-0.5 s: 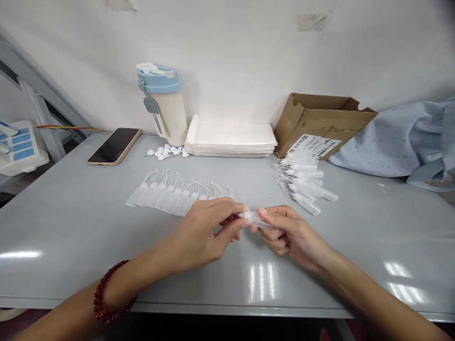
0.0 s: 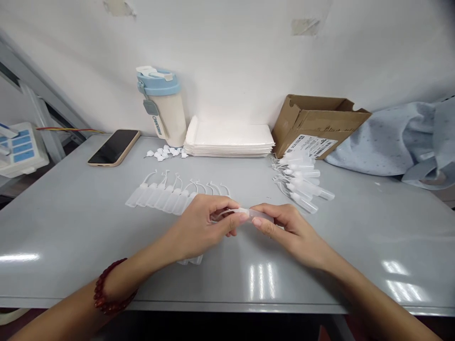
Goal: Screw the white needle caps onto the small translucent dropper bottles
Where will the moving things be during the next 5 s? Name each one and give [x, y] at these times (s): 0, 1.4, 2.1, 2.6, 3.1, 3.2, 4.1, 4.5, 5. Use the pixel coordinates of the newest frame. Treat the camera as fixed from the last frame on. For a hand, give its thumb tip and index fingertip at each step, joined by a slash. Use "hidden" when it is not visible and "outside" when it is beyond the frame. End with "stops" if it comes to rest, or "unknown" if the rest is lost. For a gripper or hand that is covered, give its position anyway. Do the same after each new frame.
small translucent dropper bottle: [260, 217] hidden [301, 213] stops
white needle cap: [243, 213] hidden [290, 202] stops
small translucent dropper bottle: [196, 260] [196, 260] [196, 260] [200, 253] [257, 212] [259, 210] [247, 214] [250, 215] [250, 218]
white needle cap: hidden hidden hidden hidden [217, 181] [230, 198] [238, 211] stops
left hand: [248, 217]/[247, 226] [152, 158]/[152, 156] [159, 164]/[160, 162] [162, 167]/[159, 168] [222, 184]/[216, 188] [233, 197]/[228, 199] [242, 211]/[243, 212] [239, 215]/[246, 211] [238, 216]/[244, 217]
right hand: [251, 219]/[241, 228] [263, 207]/[257, 204] [187, 278]/[205, 234] [198, 268]/[205, 230] [255, 218]/[252, 201] [255, 217]/[249, 199] [245, 221]/[234, 204] [247, 222]/[238, 202] [247, 226]/[234, 201]

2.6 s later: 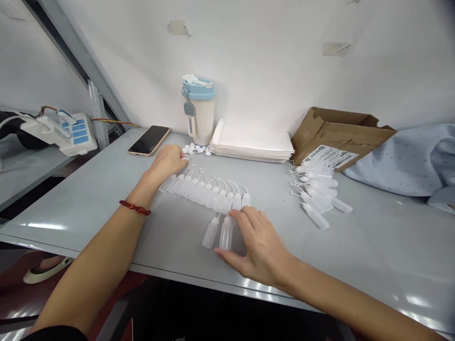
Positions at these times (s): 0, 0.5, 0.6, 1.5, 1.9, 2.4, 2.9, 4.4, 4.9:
small translucent dropper bottle: [226, 235] [280, 208] [281, 206] [270, 209] [273, 209] [273, 211] [281, 209] [279, 212] [282, 215]
white needle cap: hidden [244, 177] [256, 193] [260, 206] [263, 206] [261, 208] [262, 206] [262, 209] [266, 211]
left hand: [188, 161]/[186, 162] [249, 179]/[242, 183] [259, 191]/[252, 194] [265, 206]/[264, 207] [262, 209]/[268, 206] [259, 210]/[264, 212] [268, 203]/[260, 214] [263, 206]/[253, 221] [267, 207]/[261, 218]
right hand: [219, 250]/[227, 220] [273, 216]/[273, 199] [274, 214]/[270, 197] [263, 217]/[255, 200] [266, 218]/[260, 198] [265, 222]/[256, 197] [270, 215]/[272, 196] [269, 214]/[260, 217] [275, 206]/[283, 234]

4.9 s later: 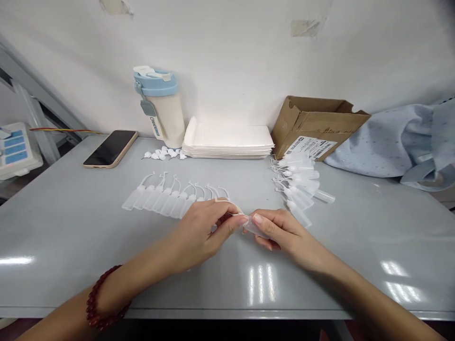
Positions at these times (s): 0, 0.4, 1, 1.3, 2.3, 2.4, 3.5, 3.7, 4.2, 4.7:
small translucent dropper bottle: [257, 228] [298, 217] [313, 201] hidden hidden hidden hidden hidden hidden hidden
white needle cap: [244, 221] [282, 214] hidden hidden hidden hidden hidden hidden hidden hidden
small translucent dropper bottle: [189, 253] [189, 253] [189, 253] [189, 253] [189, 253] [189, 253] [189, 253] [189, 253] [188, 266] [245, 214]
left hand: [244, 216]/[240, 229] [234, 209]/[236, 217] [232, 205]/[234, 211] [222, 191]/[223, 195] [146, 157]/[146, 151] [144, 158]/[150, 149] [150, 167]/[148, 168] [151, 168]/[148, 168] [154, 162]/[145, 161] [230, 198]/[221, 191]
right hand: [252, 215]/[264, 243] [291, 215]/[305, 230] [307, 193]/[313, 205] [304, 189]/[310, 196] [250, 217]/[248, 211] [242, 223]/[240, 209] [175, 272]/[195, 236] [162, 295]/[194, 240] [182, 286]/[188, 243] [239, 233]/[244, 200]

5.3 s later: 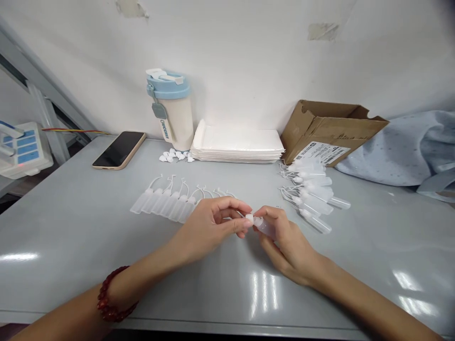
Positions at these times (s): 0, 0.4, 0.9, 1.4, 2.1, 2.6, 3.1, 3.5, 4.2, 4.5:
small translucent dropper bottle: [266, 227] [263, 230] [272, 240] [271, 244] [265, 220] [266, 214] [269, 222] [268, 226] [267, 226] [327, 176]
white needle cap: [250, 219] [252, 225] [259, 234] [256, 234] [246, 214] [247, 213] [249, 221] [253, 225] [251, 223] [308, 171]
left hand: [254, 220]/[253, 215] [255, 228]/[251, 228] [253, 237]/[258, 243] [260, 240]/[261, 230] [247, 212]/[241, 209] [250, 214]/[241, 200] [252, 222]/[251, 234] [249, 231]/[255, 231] [248, 225]/[251, 227] [222, 183]/[221, 176]
right hand: [265, 235]/[255, 218] [268, 233]/[254, 224] [272, 254]/[262, 223] [265, 254]/[261, 228] [259, 229]/[259, 217] [263, 216]/[254, 213] [266, 222]/[256, 223] [263, 214]/[283, 231] [263, 218]/[285, 237] [318, 175]/[311, 173]

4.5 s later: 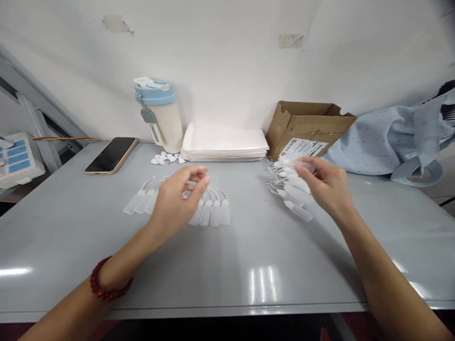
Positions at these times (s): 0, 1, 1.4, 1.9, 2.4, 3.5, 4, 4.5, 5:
small translucent dropper bottle: [304, 169] [298, 177] hidden hidden hidden hidden hidden hidden hidden
small translucent dropper bottle: [225, 214] [225, 214] [225, 214] [226, 214] [249, 209] [247, 214] [249, 216] [246, 219] [248, 223]
white needle cap: hidden [162, 158] [170, 159] [195, 176] [230, 201] [237, 209] [237, 211] [237, 214] [238, 218]
left hand: [208, 179]/[208, 173] [162, 161]/[164, 160] [168, 155]/[171, 158] [196, 171]/[199, 173] [228, 197]/[231, 199] [236, 205]/[235, 209] [238, 214]/[238, 214] [241, 212]/[239, 212] [238, 220]/[244, 218]
right hand: [296, 168]/[292, 167] [289, 173]/[289, 170] [235, 215]/[237, 201] [222, 226]/[222, 201] [248, 221]/[240, 195] [250, 219]/[239, 203] [240, 220]/[235, 208] [245, 211]/[244, 217] [242, 206]/[246, 217]

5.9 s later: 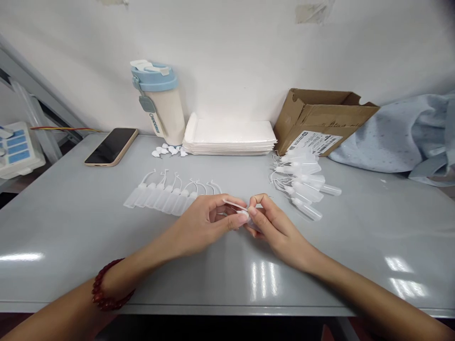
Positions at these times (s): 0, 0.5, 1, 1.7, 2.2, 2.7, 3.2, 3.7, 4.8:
small translucent dropper bottle: [253, 223] [253, 224] [253, 225] [260, 232] [258, 231] [260, 234] [261, 233] [293, 193] hidden
white needle cap: [243, 216] [246, 219] [246, 221] [249, 227] [249, 227] [253, 231] [253, 231] [280, 190] hidden
left hand: [248, 217]/[253, 215] [248, 217]/[250, 217] [248, 219]/[248, 227] [249, 234]/[252, 229] [251, 232]/[247, 235] [254, 233]/[251, 241] [247, 237]/[247, 243] [235, 208]/[238, 196] [156, 154]/[161, 151]
right hand: [250, 207]/[252, 217] [251, 208]/[252, 218] [250, 211]/[252, 221] [253, 206]/[253, 217] [249, 206]/[250, 213] [249, 206]/[248, 214] [249, 207]/[250, 215] [288, 174]/[287, 178] [281, 182]/[282, 175]

